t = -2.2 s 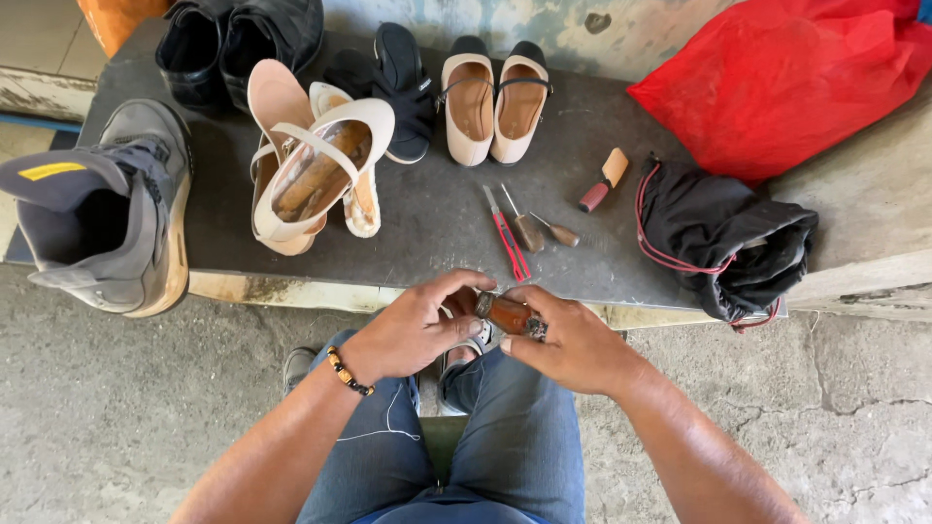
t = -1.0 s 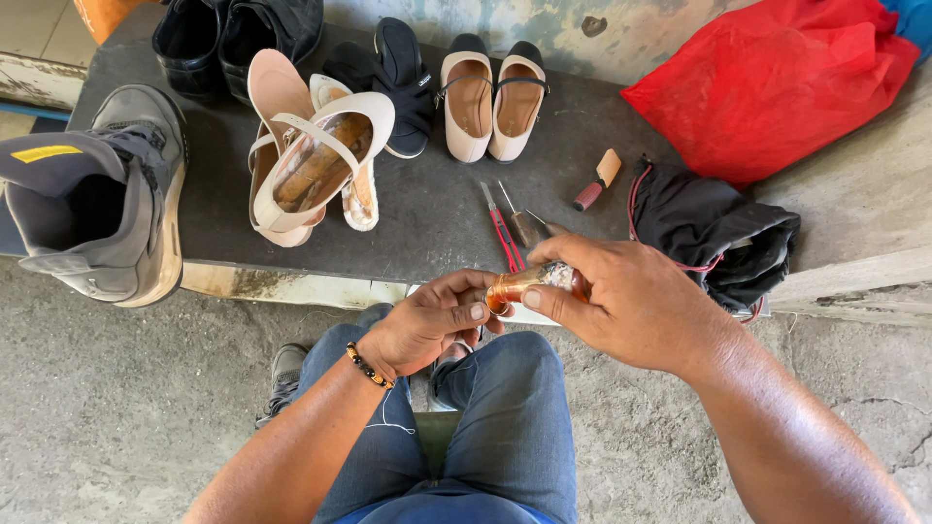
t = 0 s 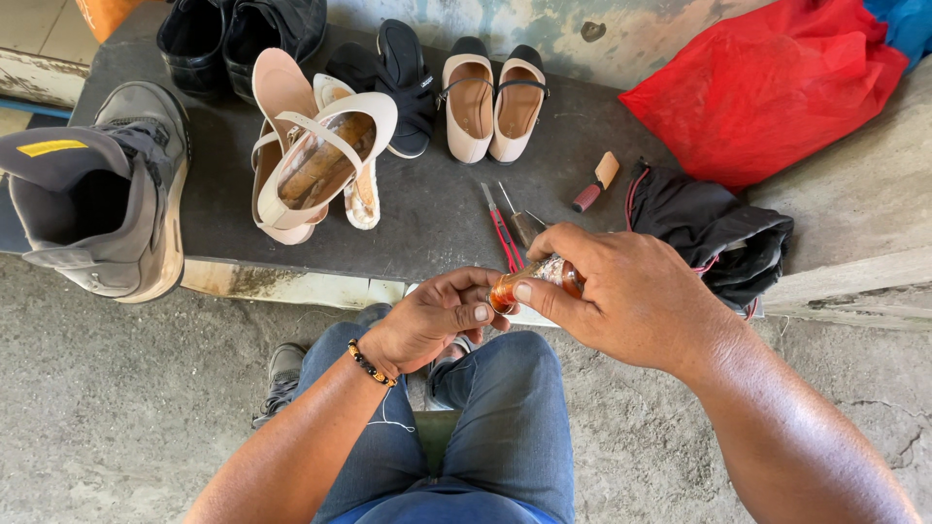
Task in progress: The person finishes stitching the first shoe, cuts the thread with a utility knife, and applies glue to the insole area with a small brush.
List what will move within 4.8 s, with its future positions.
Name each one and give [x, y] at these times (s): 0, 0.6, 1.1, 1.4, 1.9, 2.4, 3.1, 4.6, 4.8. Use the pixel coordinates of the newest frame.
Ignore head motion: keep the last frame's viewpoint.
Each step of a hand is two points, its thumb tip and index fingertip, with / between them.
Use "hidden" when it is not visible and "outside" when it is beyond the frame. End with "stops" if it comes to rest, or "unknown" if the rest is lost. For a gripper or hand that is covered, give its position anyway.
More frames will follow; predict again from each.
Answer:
small amber glass glue bottle: [536, 281] [538, 280] [537, 281] [532, 266] [561, 251] [543, 187] [531, 175] stops
small round bottle cap: hidden hidden hidden [504, 302] [478, 255] [474, 240] stops
cream flat shoe with strap: [325, 162] [325, 162] [325, 162] [325, 162] [325, 162] [325, 162] [339, 156] [455, 279] [431, 294]
left hand: [491, 313]/[509, 286] [494, 314]/[511, 286] [497, 314]/[513, 286] [501, 315]/[506, 298] [476, 268]/[479, 242] [469, 252]/[471, 228] [316, 214]/[299, 213] [424, 326]/[379, 254] [447, 364]/[423, 301]
right hand: [521, 291]/[541, 266] [516, 291]/[535, 264] [520, 291]/[536, 262] [528, 272]/[536, 255] [551, 281]/[557, 246] [531, 190]/[544, 181] [490, 246]/[504, 224] [471, 341]/[484, 292] [444, 337]/[465, 304]

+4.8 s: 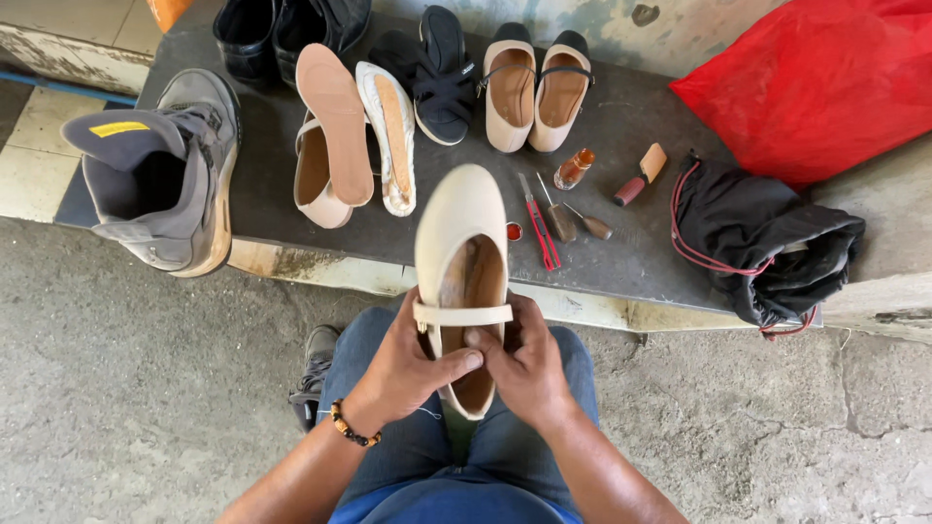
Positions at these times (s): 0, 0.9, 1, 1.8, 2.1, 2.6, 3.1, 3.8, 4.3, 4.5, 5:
cream flat shoe with strap: [463, 288] [427, 293] [427, 288] [448, 305] [444, 307] [439, 305] stops
left hand: [477, 360]/[455, 294] [434, 325]/[439, 302] [420, 305]/[423, 285] [425, 319]/[446, 287] [420, 320]/[434, 287] [427, 315]/[429, 292] [433, 307]/[434, 293] [437, 306]/[435, 296] [439, 306]/[436, 296] [438, 307]/[437, 295] [444, 313]/[434, 299]
right hand: [474, 331]/[497, 300] [485, 324]/[463, 362] [487, 314]/[490, 291] [505, 249]/[508, 240] [498, 253]/[511, 228] [518, 260]/[509, 234] [538, 279]/[529, 283] [441, 293]/[462, 291] [445, 295]/[452, 290] [451, 292]/[456, 286] [444, 297]/[443, 286]

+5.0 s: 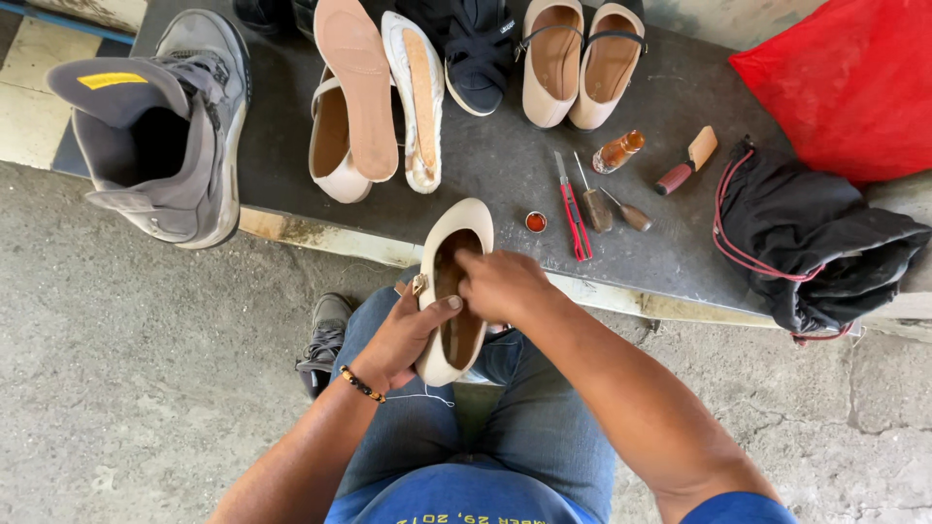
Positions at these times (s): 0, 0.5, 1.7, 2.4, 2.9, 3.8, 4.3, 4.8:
left hand: [466, 302]/[455, 284] [467, 297]/[459, 283] [447, 292]/[449, 271] [450, 292]/[450, 273] [449, 284]/[452, 265] [449, 289]/[452, 272] [450, 291]/[448, 275] [455, 287]/[453, 265]
right hand: [466, 283]/[463, 269] [468, 300]/[474, 295] [522, 242]/[531, 225] [547, 238]/[557, 202] [522, 298]/[492, 268] [472, 360]/[480, 327] [474, 355]/[460, 288] [481, 331]/[468, 260]

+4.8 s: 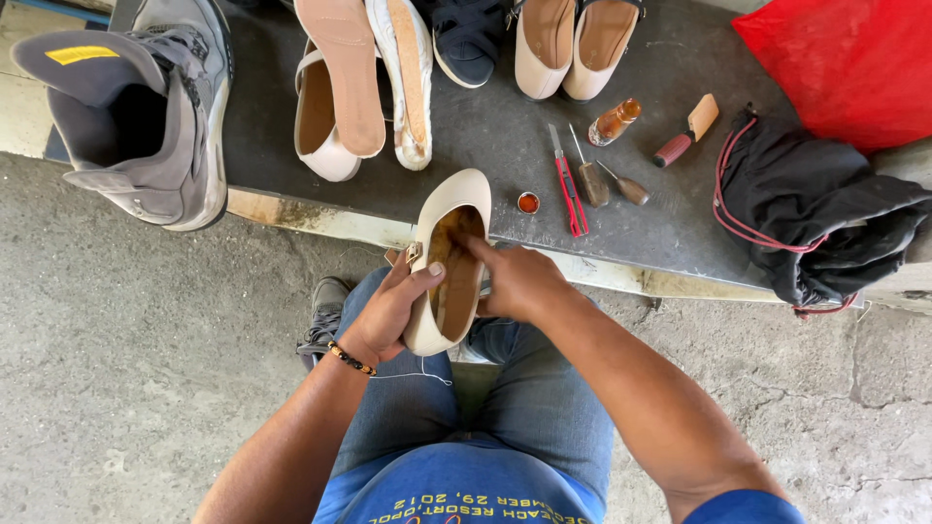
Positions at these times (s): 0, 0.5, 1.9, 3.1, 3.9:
cream flat shoe with strap: [449, 262] [472, 314] [494, 340] stops
left hand: [448, 265]/[447, 244] [443, 319]/[454, 305] [441, 280]/[460, 279] [449, 266]/[464, 278] [457, 269]/[469, 279]
right hand: [476, 309]/[462, 239] [561, 304]/[570, 303] [521, 221]/[529, 190] [442, 379]/[445, 313] [453, 377]/[478, 324]

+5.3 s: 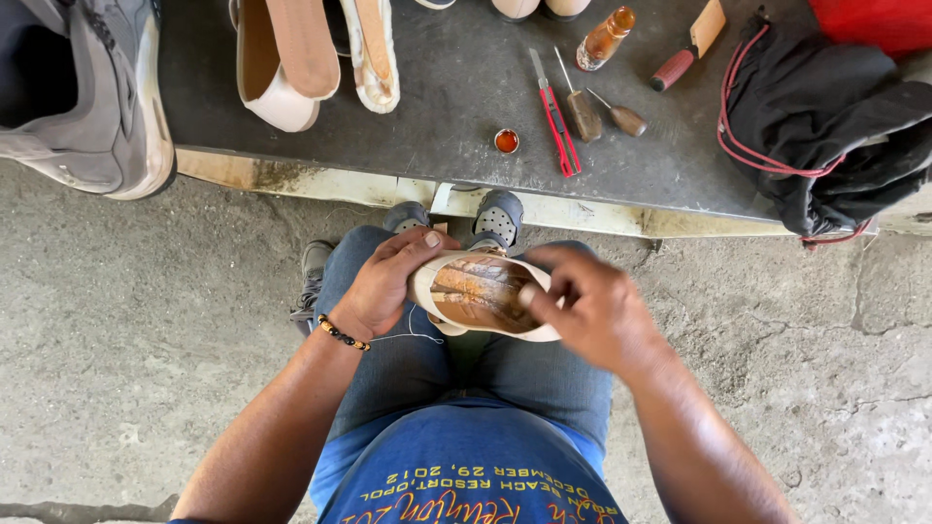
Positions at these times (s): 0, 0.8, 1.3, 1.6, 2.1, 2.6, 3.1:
small round bottle cap: [505, 141] [503, 145] [504, 145] [496, 168] stops
cream flat shoe with strap: [489, 295] [495, 305] [496, 305] [498, 305] [497, 302] [501, 302] [509, 306]
left hand: [440, 237]/[456, 241] [438, 265]/[458, 264] [439, 263]/[459, 262] [442, 260]/[464, 261] [444, 259]/[465, 260] [444, 257]/[465, 260] [464, 267]/[473, 265]
right hand: [527, 291]/[530, 260] [492, 160]/[504, 147] [497, 160]/[513, 133] [504, 161]/[514, 124] [508, 186]/[510, 154] [536, 242]/[527, 183] [497, 356]/[496, 287]

